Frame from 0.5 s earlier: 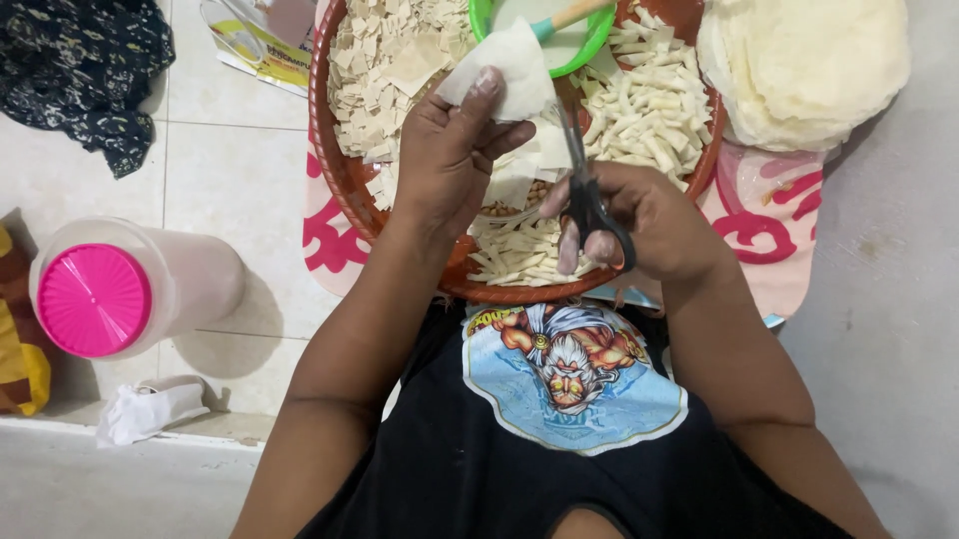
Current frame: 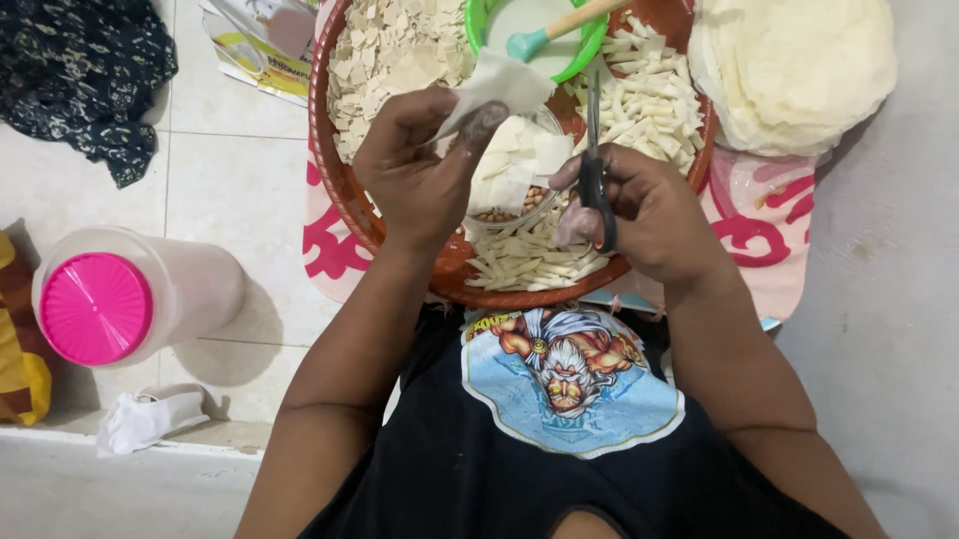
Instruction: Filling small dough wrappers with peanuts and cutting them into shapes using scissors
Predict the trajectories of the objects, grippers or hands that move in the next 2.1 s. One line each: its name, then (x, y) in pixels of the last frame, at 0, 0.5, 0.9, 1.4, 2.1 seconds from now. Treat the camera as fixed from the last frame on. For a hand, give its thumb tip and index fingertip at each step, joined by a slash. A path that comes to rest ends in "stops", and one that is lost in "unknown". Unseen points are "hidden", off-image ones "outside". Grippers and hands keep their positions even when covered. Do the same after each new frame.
black-handled scissors: (593, 165) (621, 118) (609, 148) (616, 141) (546, 213)
small white dough wrapper piece: (502, 87) (561, 160) (547, 161) (529, 138) (488, 106)
left hand: (490, 125)/(455, 102) (545, 201)/(560, 205) (508, 175)/(524, 81) (519, 151)/(522, 139) (486, 91)/(493, 69)
right hand: (575, 227)/(561, 181) (587, 168)/(597, 132) (570, 190)/(596, 128) (571, 186)/(597, 118) (532, 263)/(527, 221)

